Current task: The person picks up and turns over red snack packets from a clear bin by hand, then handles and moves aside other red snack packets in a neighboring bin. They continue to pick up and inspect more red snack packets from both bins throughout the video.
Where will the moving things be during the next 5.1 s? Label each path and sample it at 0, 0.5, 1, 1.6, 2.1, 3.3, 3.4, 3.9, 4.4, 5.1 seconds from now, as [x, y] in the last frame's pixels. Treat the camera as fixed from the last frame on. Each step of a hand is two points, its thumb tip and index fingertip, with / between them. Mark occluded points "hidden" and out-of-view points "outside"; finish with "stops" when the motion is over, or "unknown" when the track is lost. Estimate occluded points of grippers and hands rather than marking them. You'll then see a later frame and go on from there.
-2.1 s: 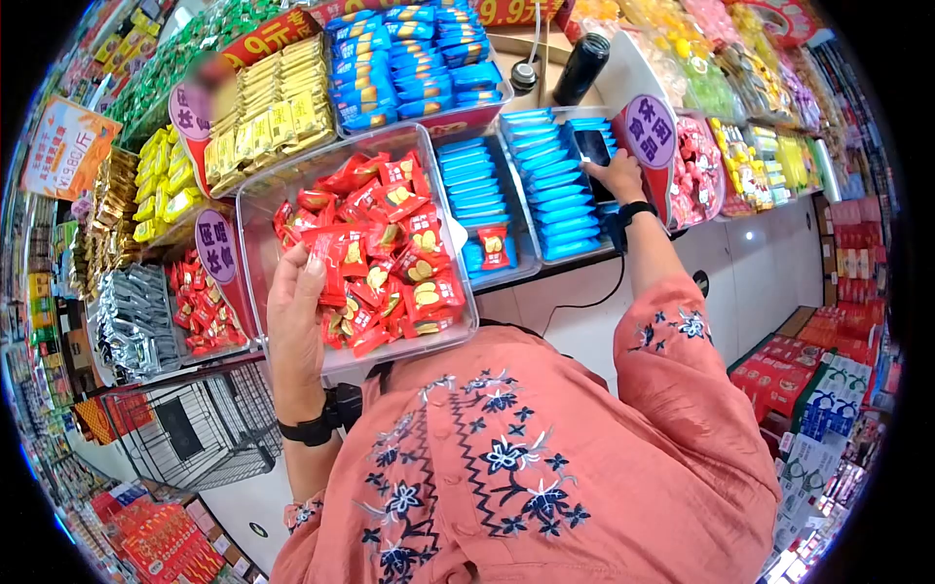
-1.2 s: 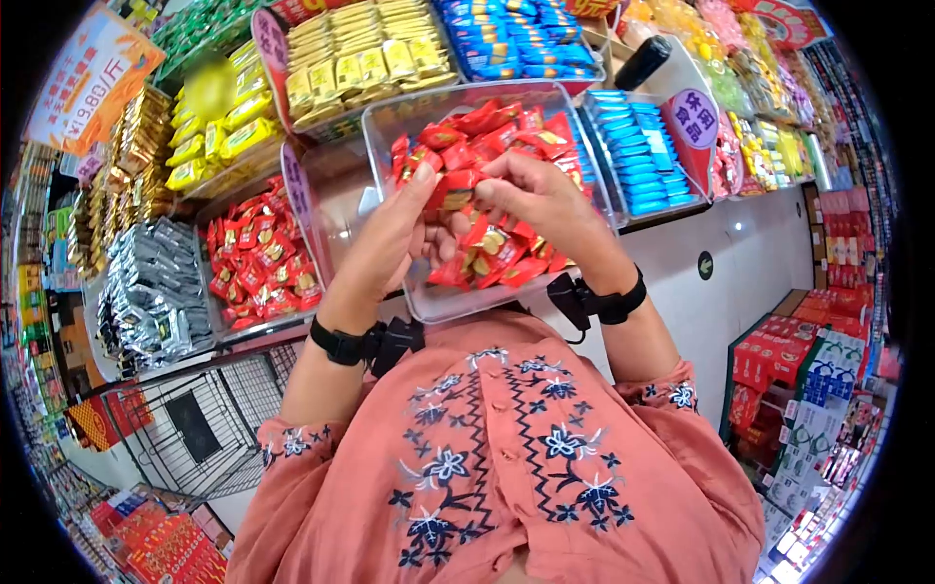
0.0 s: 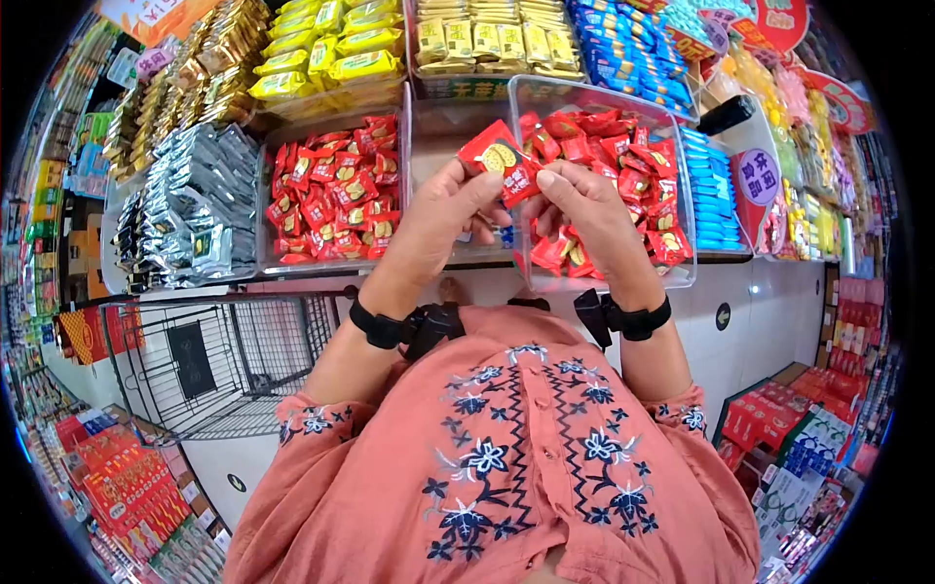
red snack packet: [500, 161] [343, 155] [337, 136] hidden hidden hidden hidden hidden hidden hidden
red snack packet: hidden hidden hidden hidden hidden [582, 161] [571, 160] [527, 149] [500, 170] [483, 143]
left hand: [490, 169]/[502, 173] [343, 164]/[341, 163] [336, 141]/[323, 133] [347, 131]/[348, 122] [364, 120]/[357, 107] [563, 192]/[566, 138] [566, 181]/[565, 145] [508, 146]/[518, 155] [465, 143]/[472, 167] [479, 154]/[486, 145]
right hand: [546, 173]/[533, 193] [550, 167]/[533, 180] [565, 169]/[549, 179] [584, 187]/[570, 195] [645, 154]/[635, 143] [610, 165]/[584, 158] [611, 158]/[585, 154] [549, 166]/[549, 178] [528, 166]/[532, 189] [506, 173]/[511, 191]

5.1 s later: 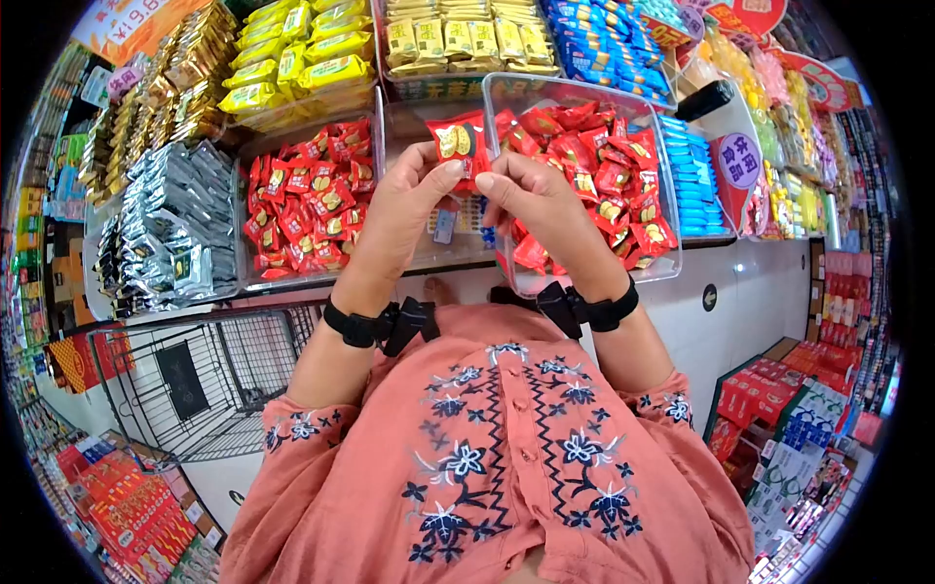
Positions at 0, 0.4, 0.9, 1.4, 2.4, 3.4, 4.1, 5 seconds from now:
red snack packet: [459, 147] [458, 174] [447, 170] [398, 169] [262, 210] hidden hidden hidden
red snack packet: hidden hidden hidden hidden hidden hidden [577, 153] [507, 145]
left hand: [455, 160]/[462, 149] [445, 182]/[451, 167] [409, 162]/[418, 165] [364, 165]/[373, 166] [264, 224]/[258, 220] [395, 162]/[396, 150] [494, 143]/[502, 140] [455, 158]/[450, 151]
right hand: [484, 178]/[490, 196] [481, 146]/[476, 156] [481, 141]/[476, 160] [476, 156]/[468, 164] [510, 167]/[498, 173] [621, 160]/[630, 144] [624, 145]/[589, 149] [525, 162]/[526, 153]

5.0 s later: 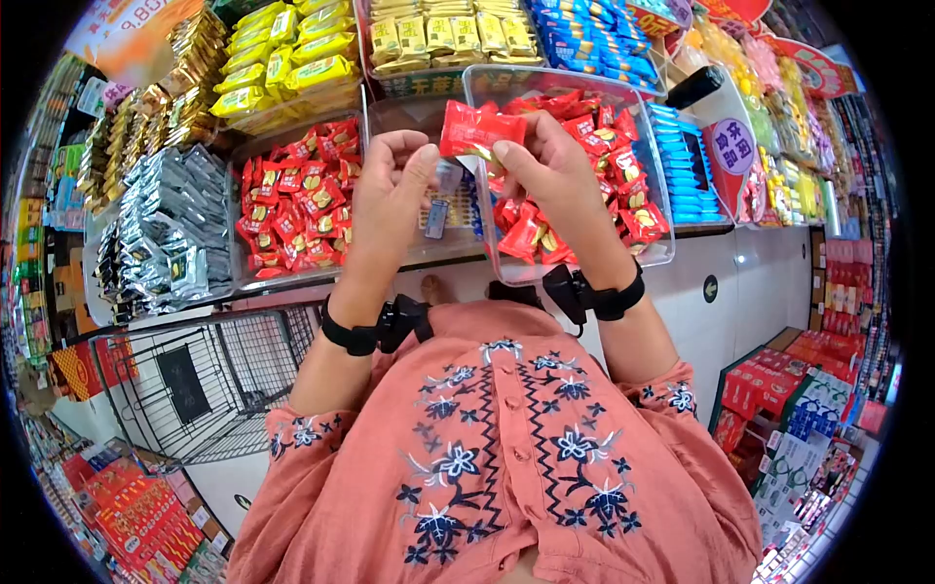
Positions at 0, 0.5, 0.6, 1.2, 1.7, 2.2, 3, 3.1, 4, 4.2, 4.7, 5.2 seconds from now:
red snack packet: [482, 131] [418, 136] [417, 136] [419, 148] [323, 185] [280, 240] [284, 243] [286, 243] hidden hidden hidden hidden
left hand: [430, 147]/[427, 141] [399, 146]/[414, 134] [396, 146]/[413, 135] [398, 158]/[409, 150] [308, 184]/[315, 178] [269, 240]/[265, 241] [292, 251]/[273, 235] [293, 252]/[273, 238] [398, 175]/[392, 158] [428, 178]/[425, 161] [441, 182]/[439, 170] [471, 163]/[476, 156]
right hand: [499, 146]/[502, 139] [466, 162]/[467, 137] [473, 147]/[472, 132] [449, 140]/[449, 153] [418, 170]/[419, 173] [435, 164]/[432, 166] [448, 164]/[446, 166] [451, 165]/[448, 165] [571, 191]/[573, 156] [560, 196]/[556, 156] [553, 186]/[545, 162] [568, 145]/[560, 133]

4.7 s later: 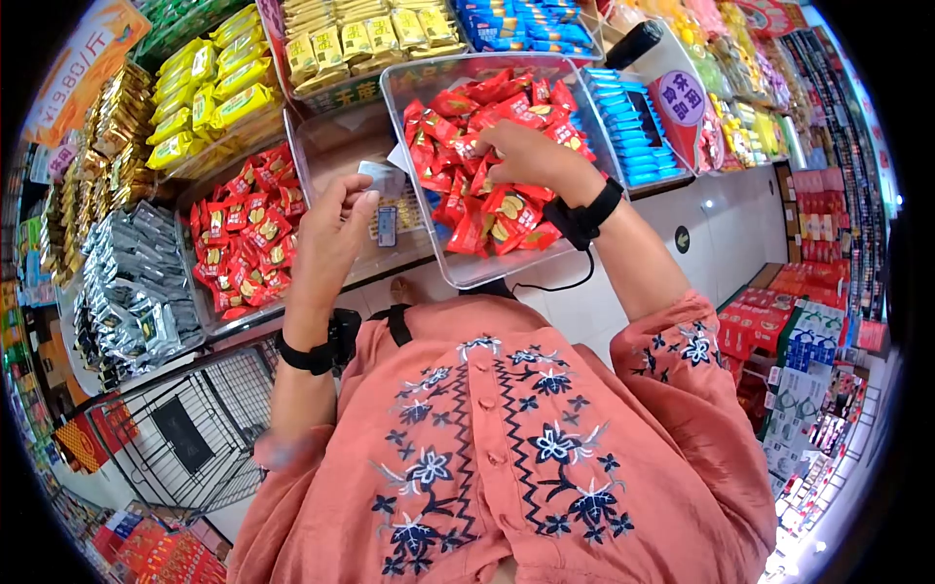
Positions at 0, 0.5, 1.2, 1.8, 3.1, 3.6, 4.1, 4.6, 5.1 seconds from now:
red snack packet: [479, 147] [486, 141] [431, 160] [391, 173] [244, 292] hidden hidden hidden hidden
left hand: [372, 197]/[369, 184] [395, 173]/[401, 163] [391, 165]/[405, 149] [359, 182]/[359, 165] [235, 298]/[235, 284] [244, 294]/[244, 291] [244, 244]/[241, 238] [348, 196]/[353, 191] [374, 193]/[382, 186]
right hand: [494, 174]/[481, 151] [495, 133]/[487, 121] [472, 165]/[436, 152] [416, 162]/[419, 165] [426, 155]/[415, 161] [445, 151]/[434, 156] [497, 151]/[495, 140] [460, 161]/[473, 142] [504, 111]/[518, 123]

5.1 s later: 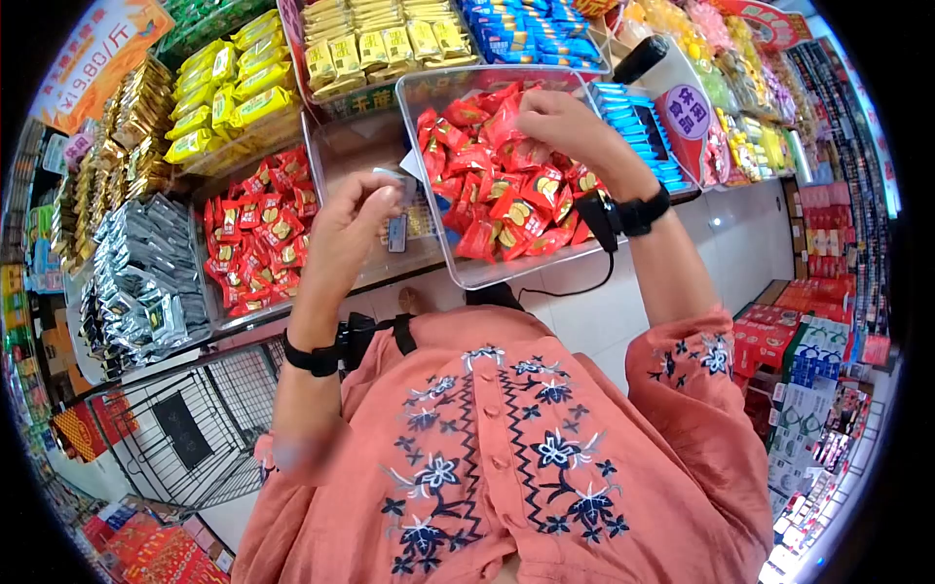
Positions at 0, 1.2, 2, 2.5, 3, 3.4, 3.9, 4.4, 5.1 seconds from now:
red snack packet: [505, 121] [420, 169] [399, 173] [387, 178] [364, 217] [225, 255] [209, 288] [221, 292] hidden
left hand: [388, 192]/[395, 186] [386, 160]/[421, 160] [361, 177]/[372, 181] [350, 182]/[364, 186] [332, 211]/[342, 207] [214, 264]/[214, 262] [201, 297]/[197, 300] [216, 296]/[214, 292] [281, 188]/[280, 177]
right hand: [513, 119]/[527, 131] [456, 143]/[457, 157] [436, 149]/[433, 160] [423, 155]/[427, 168] [389, 188]/[386, 192] [411, 169]/[404, 174] [420, 170]/[412, 179] [424, 172]/[417, 181] [578, 110]/[576, 103]

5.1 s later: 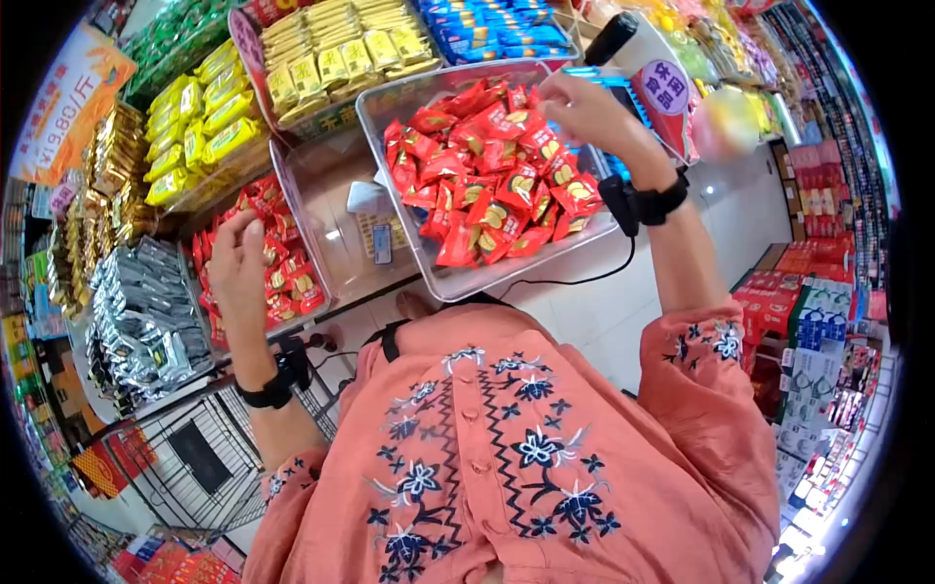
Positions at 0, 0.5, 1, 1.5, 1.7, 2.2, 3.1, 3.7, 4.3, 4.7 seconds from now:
red snack packet: hidden hidden [492, 131] [496, 152] [491, 150] [491, 152] [325, 187] [205, 220] [209, 219] hidden
left hand: [254, 226]/[253, 214] [330, 198]/[328, 189] [386, 186]/[387, 177] [476, 156]/[474, 149] [468, 159]/[463, 147] [454, 148]/[453, 142] [301, 192]/[311, 185] [193, 230]/[189, 225] [204, 226]/[196, 220] [244, 178]/[246, 167]
right hand: [542, 106]/[540, 98] [527, 137]/[522, 122] [516, 140]/[508, 136] [536, 144]/[523, 143] [539, 149]/[526, 150] [523, 134]/[519, 138] [409, 149]/[408, 156] [411, 133]/[411, 143] [429, 123]/[432, 135] [466, 147]/[469, 128]

